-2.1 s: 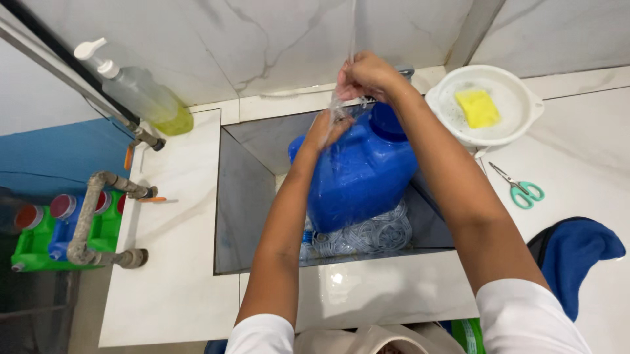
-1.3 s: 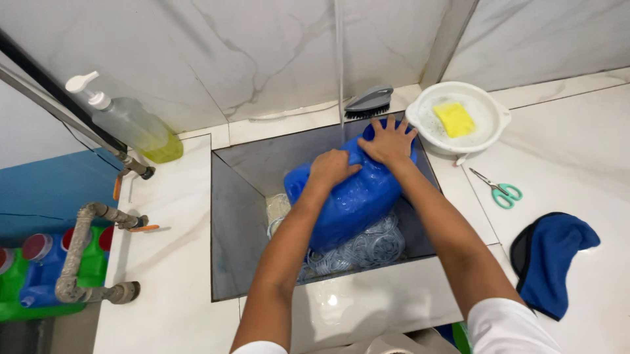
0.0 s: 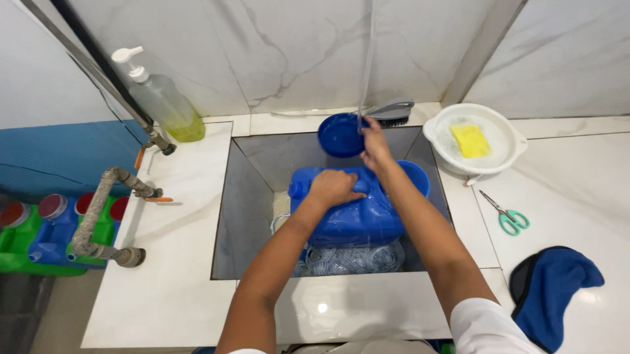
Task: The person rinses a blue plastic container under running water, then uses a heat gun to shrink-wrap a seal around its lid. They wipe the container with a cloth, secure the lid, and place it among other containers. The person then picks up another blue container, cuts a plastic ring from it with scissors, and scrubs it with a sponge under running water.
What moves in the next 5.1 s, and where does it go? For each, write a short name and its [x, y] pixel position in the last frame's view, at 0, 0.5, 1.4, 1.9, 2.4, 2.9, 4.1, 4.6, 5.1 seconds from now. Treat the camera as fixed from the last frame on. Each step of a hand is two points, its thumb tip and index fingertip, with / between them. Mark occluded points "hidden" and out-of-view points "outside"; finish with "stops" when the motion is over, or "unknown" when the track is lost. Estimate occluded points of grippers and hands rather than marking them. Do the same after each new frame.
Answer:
blue plastic jerrycan: [356, 208] [355, 206] [337, 195] [334, 196] [354, 196] [301, 210] [262, 186] [291, 187] [352, 194]
round blue lid: [343, 135] [344, 126] [493, 228] [501, 224] stops
left hand: [363, 198]/[348, 186] [363, 193]/[348, 176] [336, 168]/[318, 166] [326, 175]/[316, 169] [349, 174]/[341, 159] [284, 215]/[276, 207] [176, 169]/[162, 184] [228, 200]/[221, 191] [344, 172]/[327, 170]
right hand: [365, 123]/[364, 107] [362, 111]/[354, 116] [505, 205]/[501, 203] [354, 124]/[351, 130] [355, 113]/[352, 123] [351, 127]/[348, 133] [339, 156]/[340, 166] [346, 133]/[342, 138] [349, 116]/[345, 115]

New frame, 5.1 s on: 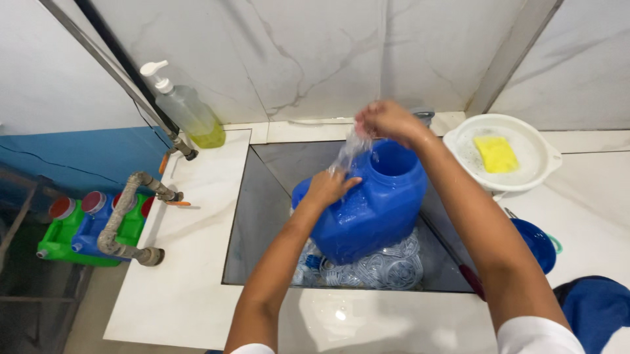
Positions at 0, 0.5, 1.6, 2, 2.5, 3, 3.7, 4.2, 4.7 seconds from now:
blue plastic jerrycan: [366, 205] [370, 207] [314, 124] [292, 113] [336, 144] [410, 154] [386, 159] [400, 168] [396, 168]
orange valve lever: [178, 204] [178, 204] [178, 204] [178, 204] [178, 204] [191, 204] [158, 204] [161, 201] hidden
left hand: [359, 182]/[342, 179] [317, 198]/[318, 202] [195, 200]/[213, 195] [149, 203]/[173, 193] [211, 132]/[213, 111] [182, 177]/[183, 179] [167, 183]/[140, 174] [171, 185]/[140, 174] [195, 206]/[165, 186]
right hand: [364, 126]/[361, 125] [364, 183]/[367, 152] [394, 51]/[401, 55] [390, 43]/[399, 47] [384, 146]/[384, 137] [370, 190]/[368, 182] [369, 196]/[368, 186] stops

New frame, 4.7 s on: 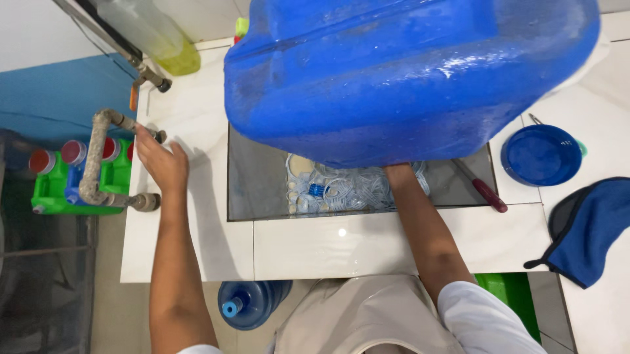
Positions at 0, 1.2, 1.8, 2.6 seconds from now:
blue plastic jerrycan: [404, 79] [355, 44] [377, 55] [317, 131]
left hand: [180, 142]/[141, 121] [247, 58]/[250, 47] [85, 60]/[65, 29] [278, 120]/[275, 102]
right hand: [370, 119]/[369, 104] [375, 82]/[368, 57] [483, 63]/[503, 26] [494, 149]/[504, 144]

